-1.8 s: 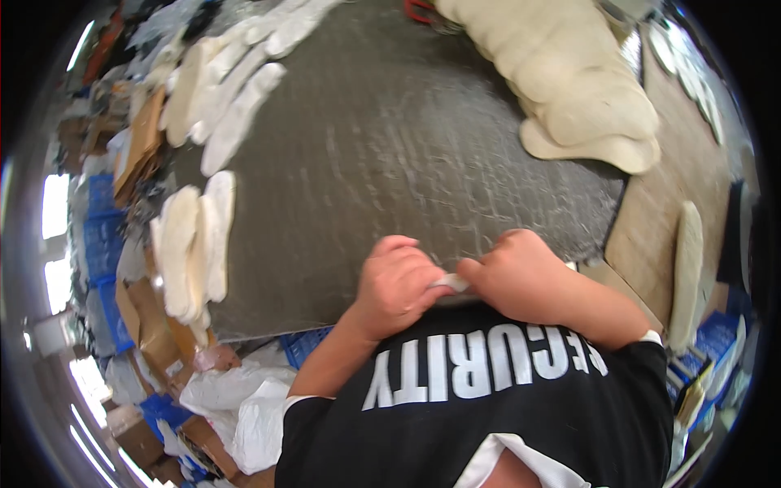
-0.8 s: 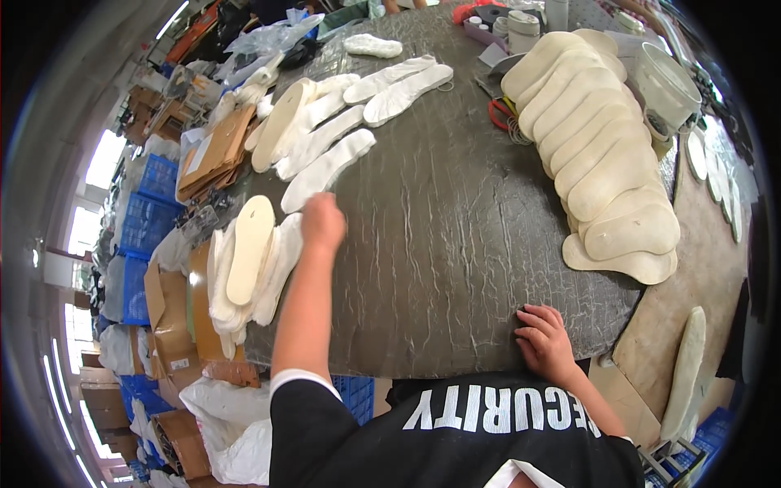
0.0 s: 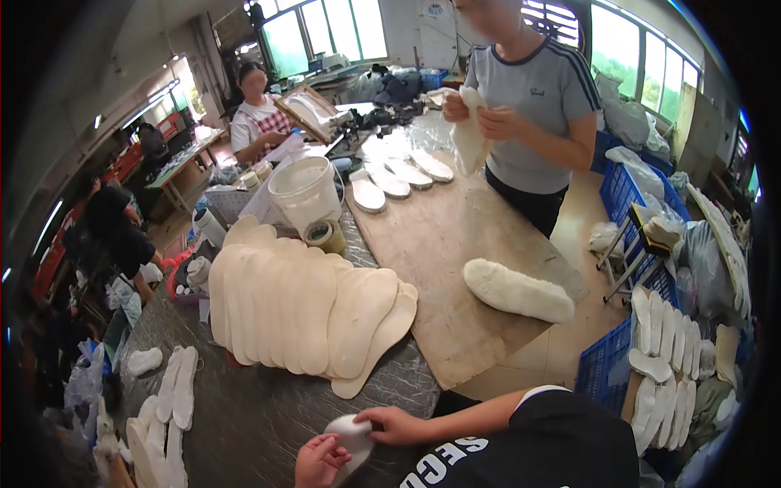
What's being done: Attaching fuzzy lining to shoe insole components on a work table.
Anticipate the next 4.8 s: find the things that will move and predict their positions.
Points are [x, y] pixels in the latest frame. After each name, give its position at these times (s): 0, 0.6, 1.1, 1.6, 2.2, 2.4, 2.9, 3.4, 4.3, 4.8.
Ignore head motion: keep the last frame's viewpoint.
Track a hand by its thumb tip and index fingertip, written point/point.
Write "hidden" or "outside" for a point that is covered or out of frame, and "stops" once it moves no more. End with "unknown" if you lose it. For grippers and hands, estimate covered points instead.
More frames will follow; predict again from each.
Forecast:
white fuzzy lining: [345, 445] [371, 414] [371, 414] [371, 414] [371, 414] [371, 414] [371, 414] [371, 414] [360, 420] [363, 421]
cream insole marked 6: [362, 321] [362, 321] [362, 321] [364, 314] [367, 313] [360, 330] [346, 422] [321, 452] [345, 452] [348, 453]
left hand: [322, 441]/[328, 440] outside [339, 358]/[327, 349] [349, 354]/[340, 350] [353, 334]/[360, 332] [320, 345]/[332, 331] [313, 475]/[342, 443] outside/[313, 483] outside/[334, 477] outside/[338, 478]
right hand: [368, 437]/[352, 419] [393, 428]/[376, 407] [384, 367]/[381, 355] [387, 375]/[372, 352] [388, 380]/[375, 357] [381, 375]/[375, 352] [347, 390]/[338, 383] [359, 390]/[351, 386] [380, 422]/[367, 428] [378, 422]/[365, 432]

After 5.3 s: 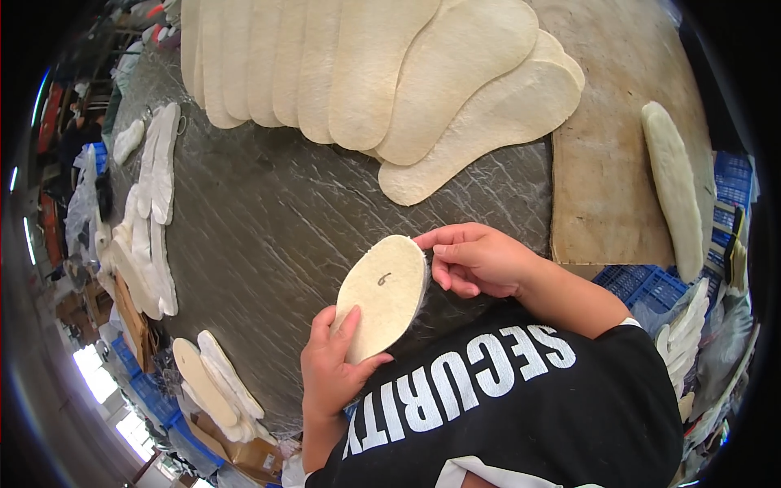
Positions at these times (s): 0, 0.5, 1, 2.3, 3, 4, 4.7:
white fuzzy lining: [423, 281] [427, 274] [435, 265] [357, 301] [359, 291] [287, 358] [283, 394]
cream insole marked 6: [379, 298] [383, 293] [388, 289] [412, 301] [407, 302] [398, 297] [378, 319]
left hand: [392, 360]/[355, 311] [398, 356]/[359, 306] [402, 352]/[363, 303] [378, 333]/[365, 322] [369, 315]/[362, 316] [328, 339]/[323, 326] [328, 312]/[337, 311]
right hand: [435, 251]/[408, 252] [436, 248]/[407, 248] [449, 251]/[430, 251] [474, 252]/[481, 262] [475, 253]/[483, 266] [366, 326]/[345, 308] [356, 304]/[351, 293]

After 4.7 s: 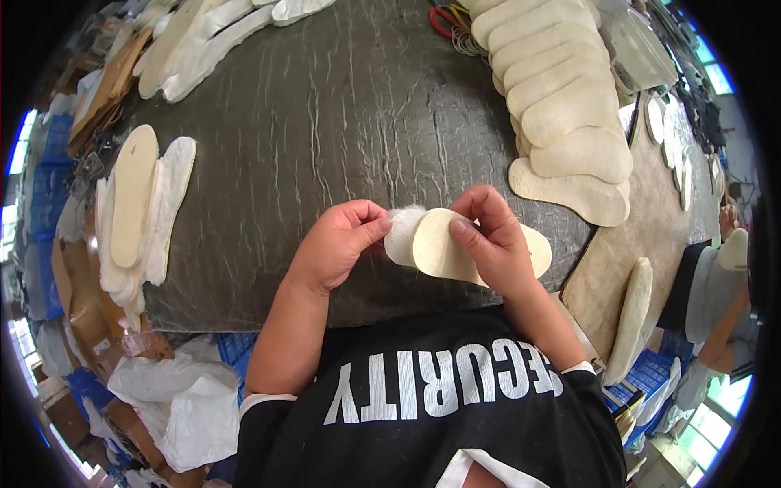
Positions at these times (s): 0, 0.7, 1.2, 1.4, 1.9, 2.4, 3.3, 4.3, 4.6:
white fuzzy lining: [402, 235] [417, 219] [424, 213] [430, 211] [433, 218] [458, 222] [590, 385] [589, 381] [580, 382]
cream insole marked 6: [458, 250] [456, 249] [456, 249] [457, 248] [448, 251] [435, 256] [461, 275] [459, 300] [456, 309]
left hand: [388, 218]/[391, 225] [408, 212]/[415, 223] [406, 217]/[414, 226] [407, 220]/[412, 231] [405, 244]/[393, 235] [381, 242]/[369, 226] [432, 277]/[433, 271] [456, 340]/[453, 310] [456, 325]/[460, 315]
right hand: [451, 225]/[452, 214] [449, 223]/[453, 214] [442, 228]/[453, 215] [444, 228]/[455, 214] [432, 245]/[449, 213] [423, 254]/[426, 231] [409, 224]/[394, 243] [392, 280]/[377, 276] [377, 277]/[371, 281]

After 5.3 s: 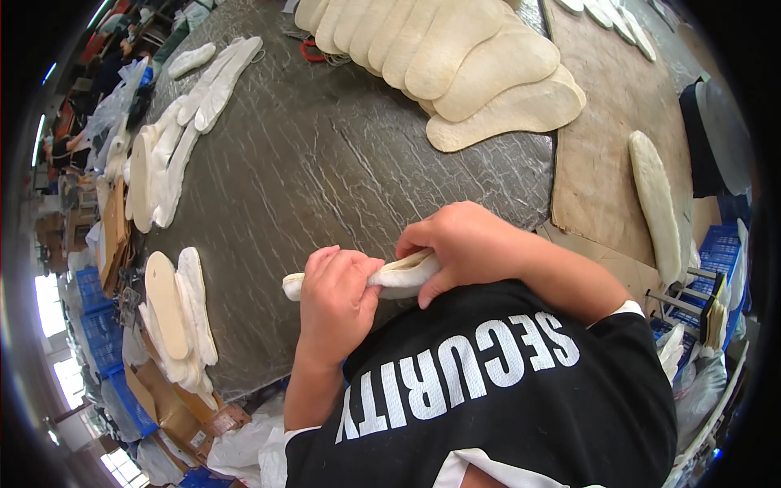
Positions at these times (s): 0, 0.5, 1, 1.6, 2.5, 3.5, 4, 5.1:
white fuzzy lining: [397, 279] [411, 271] [410, 244] [187, 283] [161, 301] stops
white fuzzy lining: [227, 82] [227, 82] [227, 82] [227, 82] [229, 84] [441, 245] [438, 223] [415, 256]
cream insole marked 6: [454, 46] [454, 46] [454, 46] [454, 46] [454, 46] [454, 46] [454, 46] [374, 195]
left hand: [377, 284]/[377, 266] [410, 278]/[397, 265] [425, 280]/[383, 213] [200, 328]/[159, 314] [215, 139]/[213, 138] [398, 254]/[393, 240] [388, 169]/[384, 155] [293, 315]/[295, 268]
right hand: [423, 300]/[408, 261] [419, 273]/[420, 258] [422, 272]/[405, 206] [458, 235]/[444, 204] [557, 69]/[530, 127] [467, 228]/[477, 181] [462, 215]/[467, 170] [417, 140]/[394, 135]

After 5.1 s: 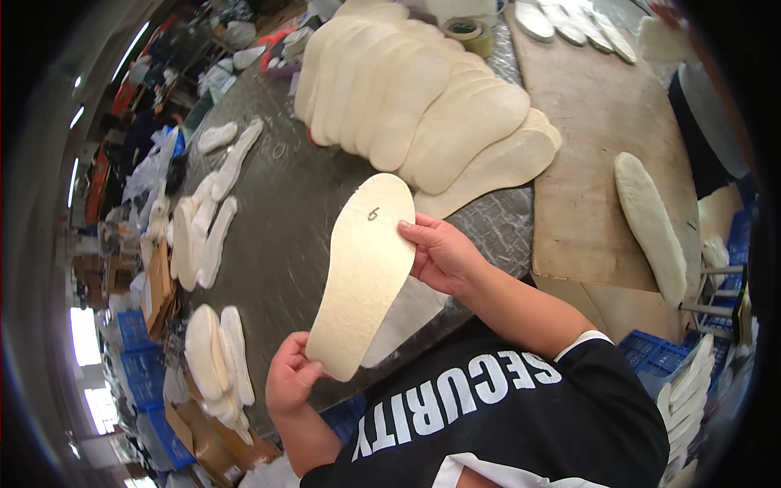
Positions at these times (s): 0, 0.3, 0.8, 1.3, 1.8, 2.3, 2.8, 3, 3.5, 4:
white fuzzy lining: [409, 314] [409, 314] [448, 275] [448, 282] [447, 286] [446, 288] [442, 239] [447, 237] [369, 316] [368, 331]
cream insole marked 6: [362, 274] [350, 272] [407, 287] [420, 282] [421, 280] [424, 280] [426, 281] [429, 281] [407, 303] [430, 291]
left hand: [306, 365]/[311, 330] [372, 346]/[315, 290] [397, 346]/[379, 309] [401, 342]/[388, 301] [402, 339]/[389, 301] [409, 340]/[393, 301] [414, 341]/[396, 299] [415, 341]/[398, 298] [348, 343]/[342, 310] [347, 342]/[351, 337]
right hand: [399, 221]/[382, 217] [382, 259]/[366, 248] [463, 265]/[449, 248] [463, 269]/[444, 255] [462, 270]/[443, 255] [464, 269]/[443, 255] [467, 271]/[445, 253] [467, 268]/[455, 234] [446, 280]/[426, 249] [395, 345]/[383, 328]

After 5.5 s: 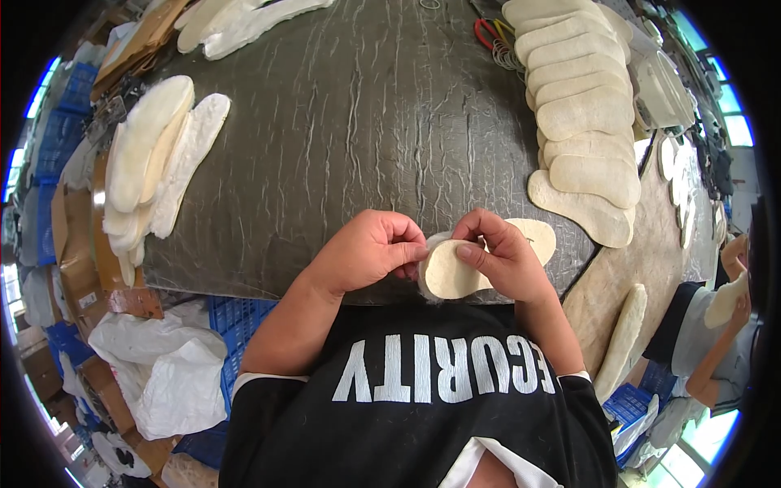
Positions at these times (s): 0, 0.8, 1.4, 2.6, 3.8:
white fuzzy lining: [430, 250] [434, 246] [444, 245] [419, 266] [421, 253]
cream insole marked 6: [473, 262] [475, 260] [481, 260] [453, 279] [453, 279]
left hand: [426, 250]/[423, 255] [429, 249]/[430, 256] [429, 249]/[425, 268] [394, 278]/[384, 284] [400, 280]/[393, 233]
right hand: [455, 251]/[456, 245] [452, 258]/[453, 243] [450, 271]/[456, 258] [443, 299]/[446, 260] [440, 282]/[446, 261]

